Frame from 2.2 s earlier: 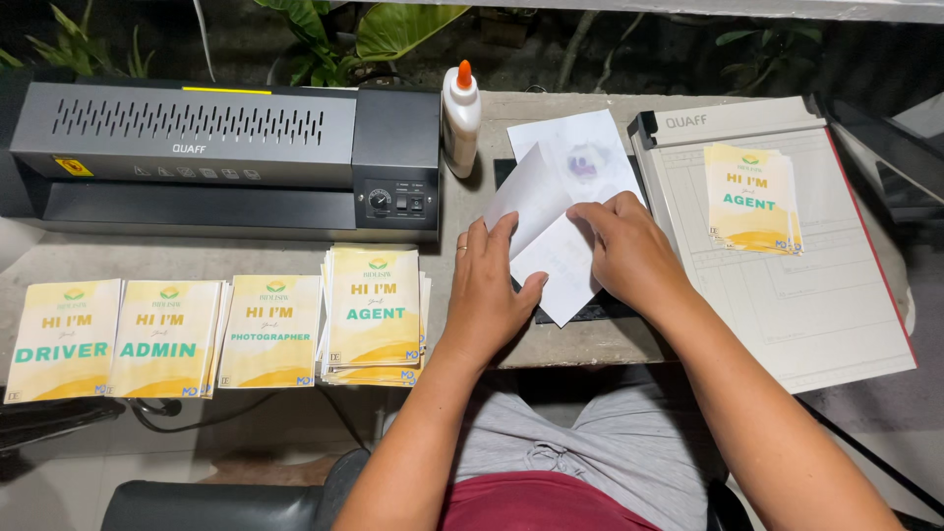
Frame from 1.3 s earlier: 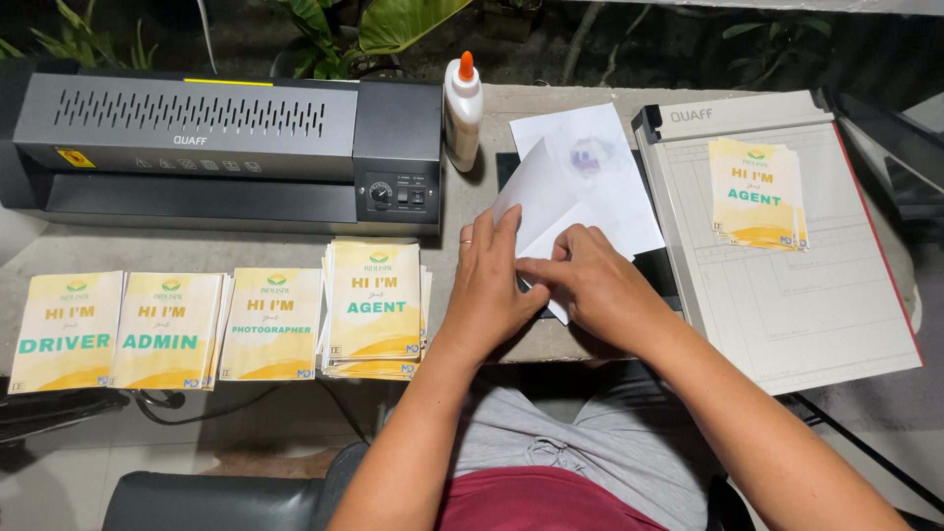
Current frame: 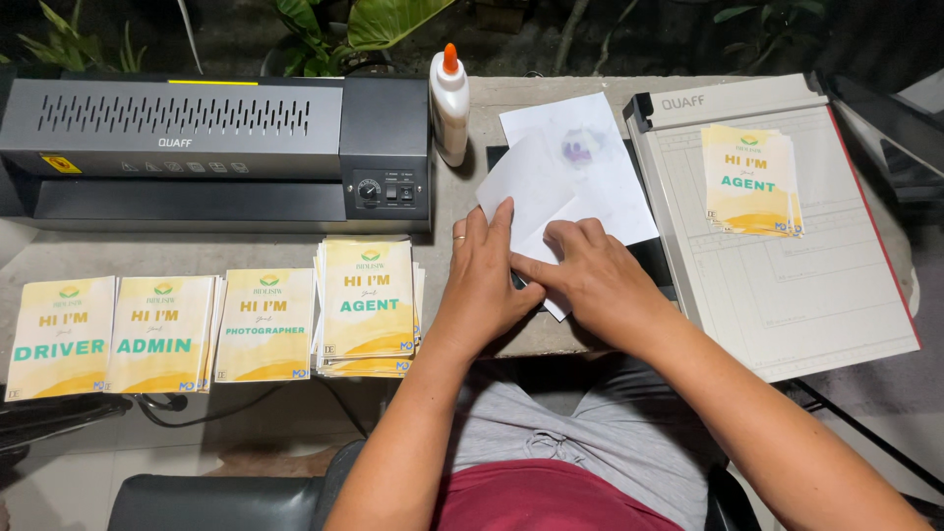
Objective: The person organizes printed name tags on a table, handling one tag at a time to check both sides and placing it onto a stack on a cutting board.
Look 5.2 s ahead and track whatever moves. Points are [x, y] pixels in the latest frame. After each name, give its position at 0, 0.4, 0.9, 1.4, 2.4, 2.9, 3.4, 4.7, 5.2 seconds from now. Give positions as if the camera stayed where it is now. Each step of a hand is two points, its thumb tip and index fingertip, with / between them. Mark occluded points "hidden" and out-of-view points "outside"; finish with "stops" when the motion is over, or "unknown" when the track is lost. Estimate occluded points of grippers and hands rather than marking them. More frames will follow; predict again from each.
folded name tag sheet with white back: [534, 223] [535, 222] [538, 223] [537, 228] [553, 225] [549, 221] [557, 222] [548, 227] [525, 235]
left hand: [536, 286]/[504, 203] [538, 286]/[504, 201] [547, 287]/[507, 203] [545, 284]/[506, 204] [553, 292]/[505, 207] [553, 290]/[511, 201] [556, 294]/[512, 204] [544, 292]/[505, 204] [539, 248]/[497, 202]
right hand: [543, 279]/[514, 261] [543, 277]/[517, 258] [557, 269]/[527, 259] [561, 280]/[528, 271] [633, 222]/[604, 204] unknown

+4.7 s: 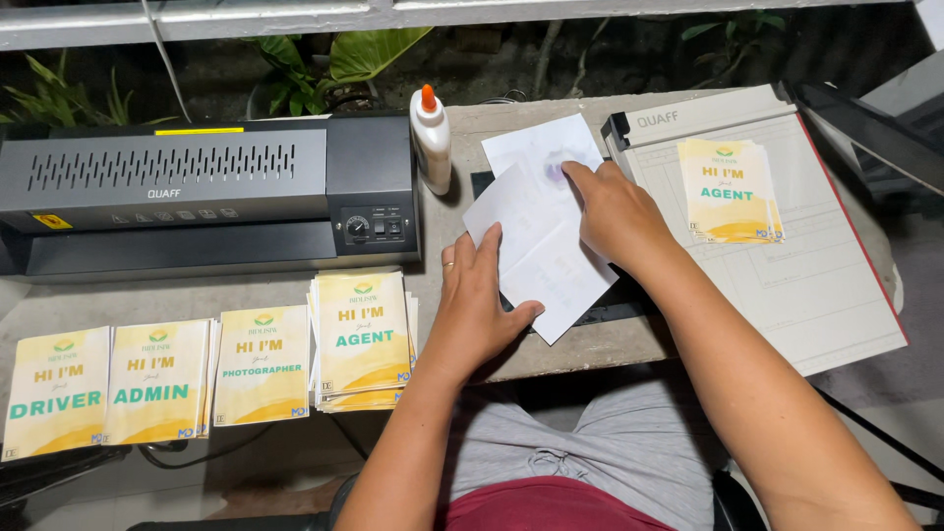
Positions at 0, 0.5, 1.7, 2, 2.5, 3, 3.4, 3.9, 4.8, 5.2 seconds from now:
folded name tag sheet with white back: [537, 248] [515, 257] stops
left hand: [537, 312]/[493, 228] [529, 268]/[485, 226] [535, 285]/[487, 218] stops
right hand: [606, 201]/[572, 171] [606, 244]/[573, 235] [599, 251]/[559, 258] [607, 255]/[562, 255] [623, 272]/[575, 277] [616, 294]/[579, 300] [611, 260]/[563, 242] [621, 265]/[562, 263] [632, 307]/[588, 304] [624, 279]/[588, 274]

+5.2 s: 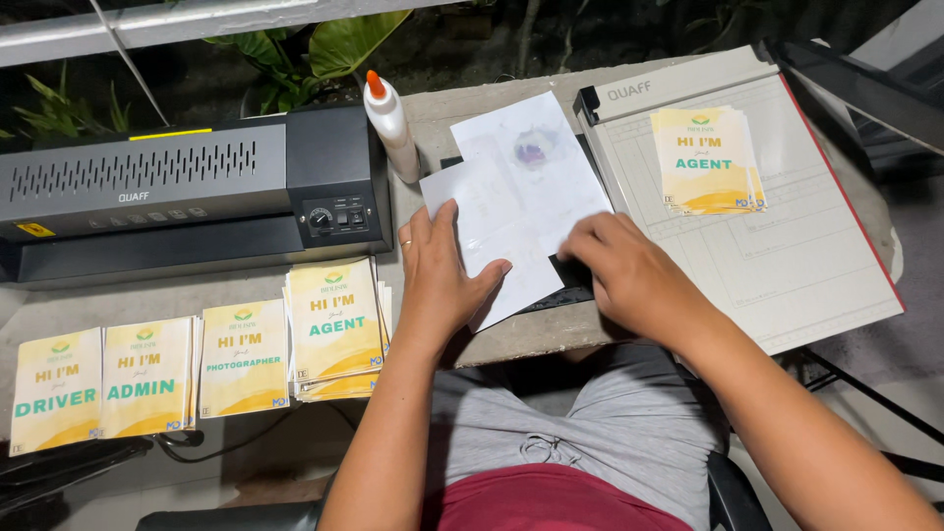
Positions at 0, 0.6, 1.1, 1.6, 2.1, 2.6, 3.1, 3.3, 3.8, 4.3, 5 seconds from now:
folded name tag sheet with white back: [491, 240] [491, 242] [491, 240] [489, 239] [491, 238] [492, 238] [491, 238] [492, 238] [490, 238] [484, 235] [475, 225]
left hand: [507, 270]/[451, 204] [506, 268]/[449, 203] [506, 267]/[449, 203] [506, 268]/[449, 203] [507, 268]/[451, 203] [508, 268]/[451, 202] [507, 268]/[451, 203] [507, 269]/[451, 203] [507, 270]/[450, 203] [501, 265]/[443, 201] [492, 258]/[432, 196]
right hand: [598, 256]/[561, 254] [570, 193]/[526, 168] [591, 254]/[545, 247] [608, 285]/[561, 284] [596, 288]/[561, 289] [603, 290]/[565, 289] [585, 267]/[546, 257] [584, 271]/[547, 267] [584, 253]/[535, 243] [589, 210]/[550, 189] [574, 181]/[547, 156]

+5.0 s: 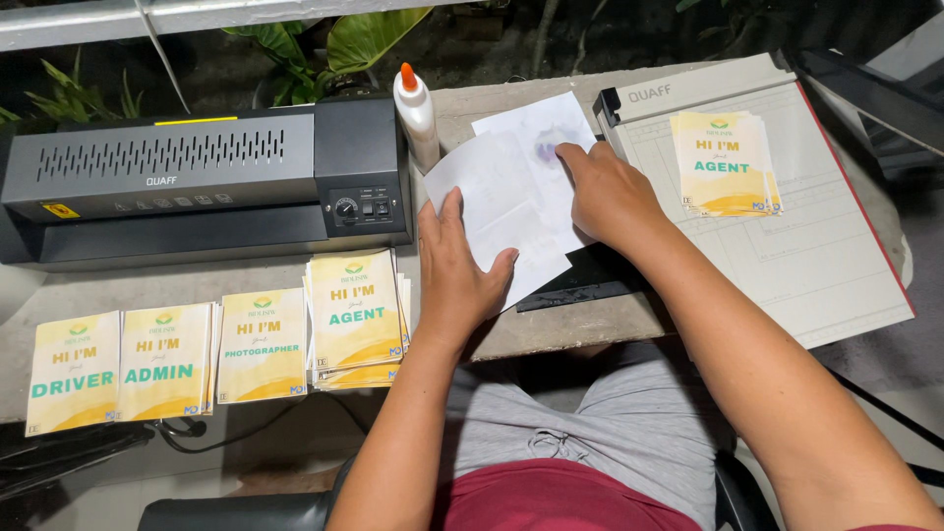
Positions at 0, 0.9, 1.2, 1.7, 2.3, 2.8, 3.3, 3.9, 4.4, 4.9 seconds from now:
right hand: [594, 181]/[567, 156] [592, 282]/[555, 262] [597, 283]/[556, 266] [599, 282]/[551, 272] [616, 270]/[571, 260] [609, 283]/[561, 263] [598, 290]/[552, 265] [570, 305]/[527, 291] [601, 189]/[566, 155] [583, 172]/[550, 154]

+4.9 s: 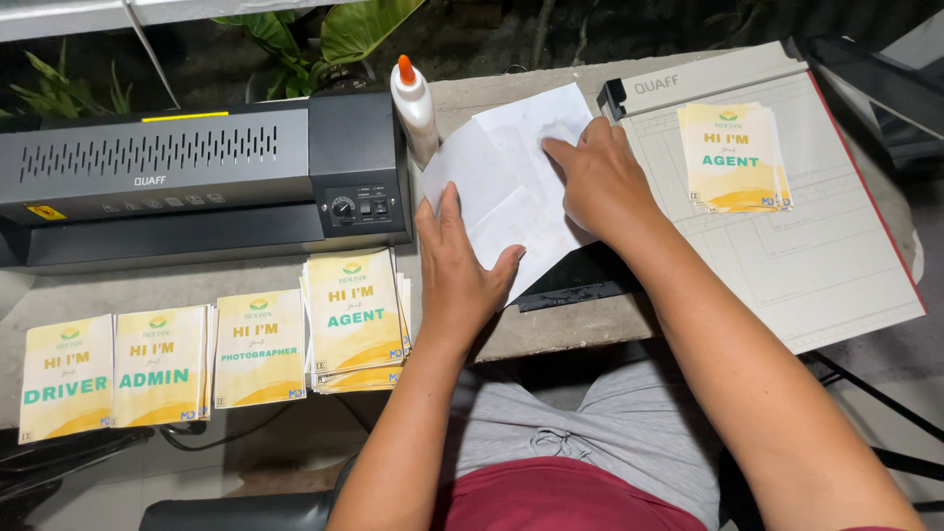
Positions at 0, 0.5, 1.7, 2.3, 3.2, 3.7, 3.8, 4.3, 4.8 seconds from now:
folded name tag sheet with white back: [491, 211] [476, 219] [475, 226] [480, 224] [480, 226] [476, 233] [475, 230] [495, 228] [513, 289]
left hand: [518, 248]/[449, 183] [480, 251]/[440, 194] [518, 279]/[459, 233] [521, 280]/[464, 232] [521, 280]/[464, 231] [506, 274]/[459, 231] [503, 279]/[455, 234] [496, 302]/[423, 250] [270, 315]/[360, 221]
right hand: [589, 167]/[553, 148] [601, 254]/[564, 234] [605, 280]/[553, 273] [586, 291]/[544, 300] [584, 302]/[542, 305] [619, 285]/[595, 250] [616, 285]/[615, 238] [577, 281]/[640, 208] [627, 293]/[680, 126]

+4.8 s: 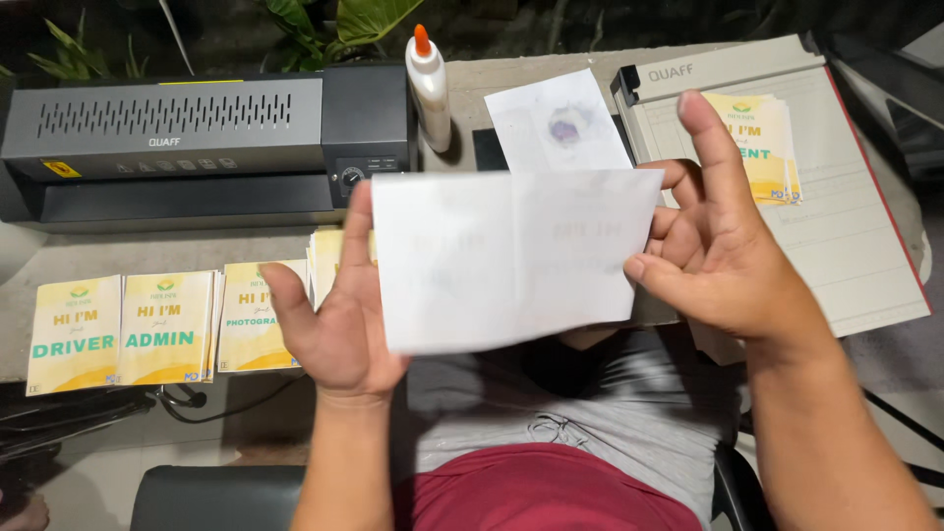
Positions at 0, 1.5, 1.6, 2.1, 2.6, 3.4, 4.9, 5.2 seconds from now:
folded name tag sheet with white back: [516, 260] [501, 271] [500, 262] [494, 266] [511, 279] stops
left hand: [276, 271]/[367, 187] [469, 241]/[467, 224] [470, 236]/[466, 222] [468, 237]/[462, 222] [483, 245]/[474, 223] [480, 252]/[467, 226] [459, 235]/[456, 224] [459, 235]/[456, 224]
right hand: [629, 270]/[691, 102] [598, 168]/[592, 130] [595, 172]/[590, 140] [597, 169]/[587, 141] [592, 165]/[576, 132] [591, 236]/[547, 234] [589, 224]/[542, 210] [589, 225]/[543, 214]

